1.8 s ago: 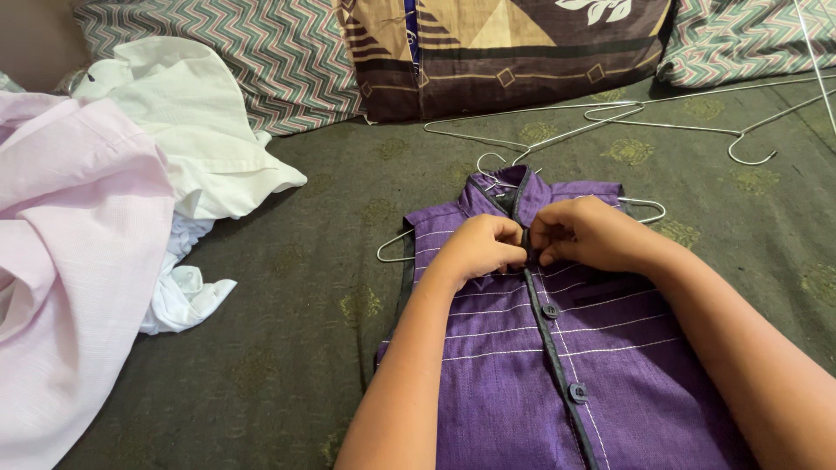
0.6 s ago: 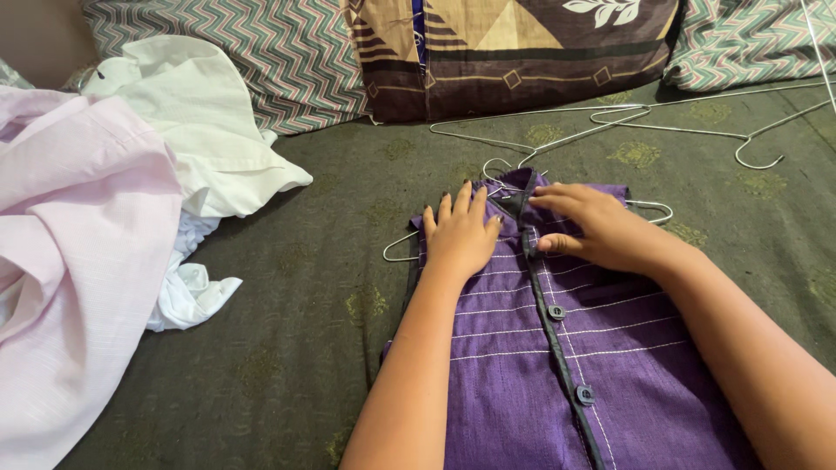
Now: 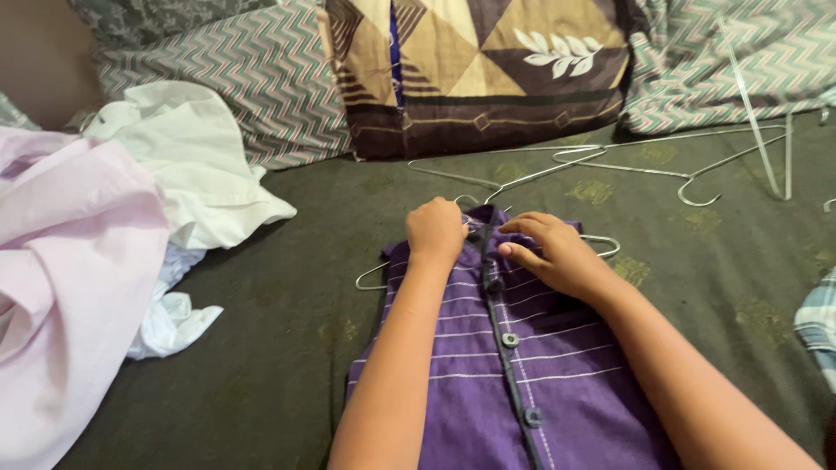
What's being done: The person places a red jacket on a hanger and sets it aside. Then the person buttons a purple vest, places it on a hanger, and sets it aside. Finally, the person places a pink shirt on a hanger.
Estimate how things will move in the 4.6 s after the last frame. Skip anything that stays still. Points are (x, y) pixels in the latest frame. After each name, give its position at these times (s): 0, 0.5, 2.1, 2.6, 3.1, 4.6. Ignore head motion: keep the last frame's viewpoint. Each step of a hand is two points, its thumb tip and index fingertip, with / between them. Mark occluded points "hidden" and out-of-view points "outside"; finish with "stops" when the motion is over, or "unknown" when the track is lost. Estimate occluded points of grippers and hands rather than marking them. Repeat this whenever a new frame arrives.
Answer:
purple vest: (503, 350) (511, 341) hidden hidden outside hidden
wire hanger: (478, 228) (470, 201) hidden hidden outside hidden
left hand: (461, 224)/(450, 221) (464, 197)/(450, 196) unknown
right hand: (503, 251)/(504, 232) (562, 211)/(560, 215) unknown

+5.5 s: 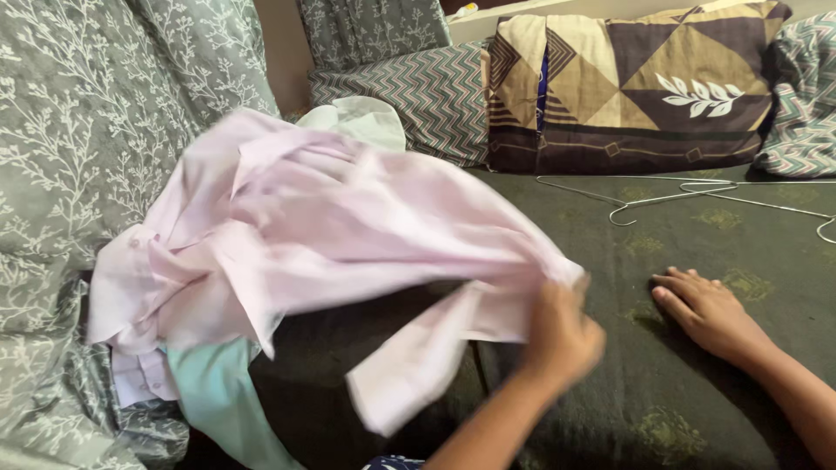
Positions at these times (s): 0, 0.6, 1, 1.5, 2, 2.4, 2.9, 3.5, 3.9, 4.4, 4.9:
pink shirt: (333, 242) (387, 327) (523, 338) (560, 346) (539, 354) (514, 324) (496, 321) (471, 316) (476, 306) (476, 311) (460, 307)
wire hanger: hidden (576, 279) (576, 279) (576, 279) (576, 279) (576, 279) (543, 280) (520, 270) (513, 266) (516, 253) (523, 262)
left hand: (586, 321)/(581, 277) (622, 358)/(636, 349) (463, 316)/(460, 302) (451, 282)/(460, 235) (450, 284)/(445, 227) (446, 276)/(450, 249) (457, 304)/(445, 298) (448, 298)/(440, 299) (437, 290)/(438, 293) (414, 288)/(421, 274) (404, 284)/(417, 261)
right hand: (661, 294)/(662, 275) (636, 373)/(606, 340) (809, 301)/(796, 282) (589, 389)/(562, 357) (644, 460)/(642, 448) (588, 356)/(578, 343) (565, 320)/(566, 314) (523, 275)/(517, 272) (517, 275)/(507, 276) (514, 264)/(506, 258) (562, 319)/(545, 255)

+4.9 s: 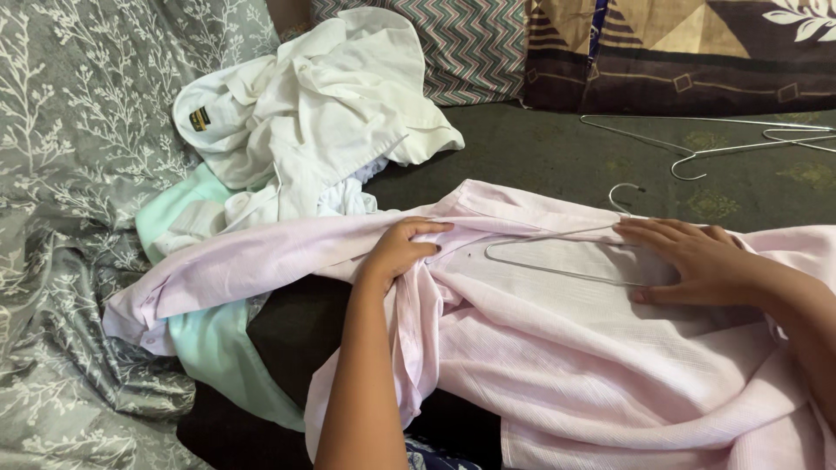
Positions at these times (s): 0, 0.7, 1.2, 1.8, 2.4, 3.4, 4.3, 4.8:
wire hanger: (614, 248) (584, 263) (597, 254) (609, 279) (624, 264) (646, 277) (617, 290) (609, 288)
left hand: (436, 256)/(451, 228) (426, 274)/(444, 236) (423, 308)/(422, 245) (419, 314)/(426, 243) (416, 315)/(419, 251) (422, 336)/(410, 280) (426, 334)/(414, 271) (433, 356)/(449, 311)
right hand: (629, 307)/(610, 228) (612, 312)/(579, 246) (598, 308)/(569, 233) (633, 329)/(589, 261) (622, 317)/(606, 248) (608, 309)/(601, 234) (594, 324)/(585, 260) (585, 321)/(578, 252)

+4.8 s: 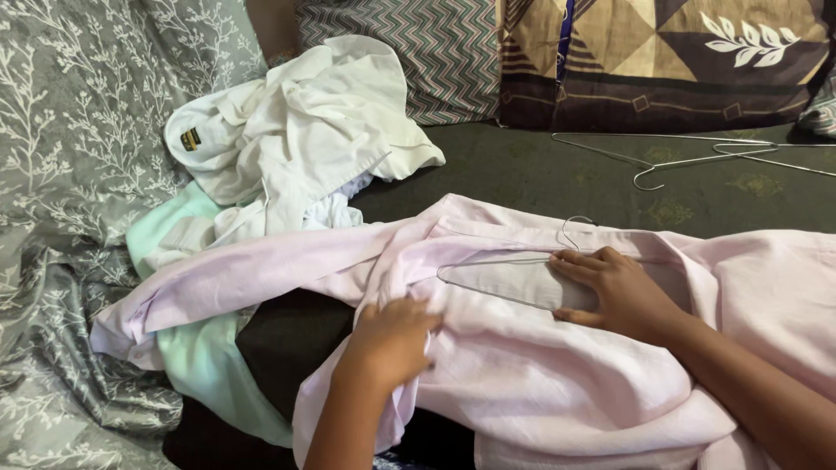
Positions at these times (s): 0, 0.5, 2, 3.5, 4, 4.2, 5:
wire hanger: (564, 274) (558, 272) (567, 263) (608, 230) (602, 233) stops
left hand: (417, 356)/(431, 313) (418, 365)/(432, 326) (434, 305)/(418, 269) (483, 293)/(468, 267) stops
right hand: (558, 316)/(548, 252) (557, 320)/(547, 256) (559, 304)/(556, 252) (583, 269)/(612, 211) (580, 273)/(607, 214) stops

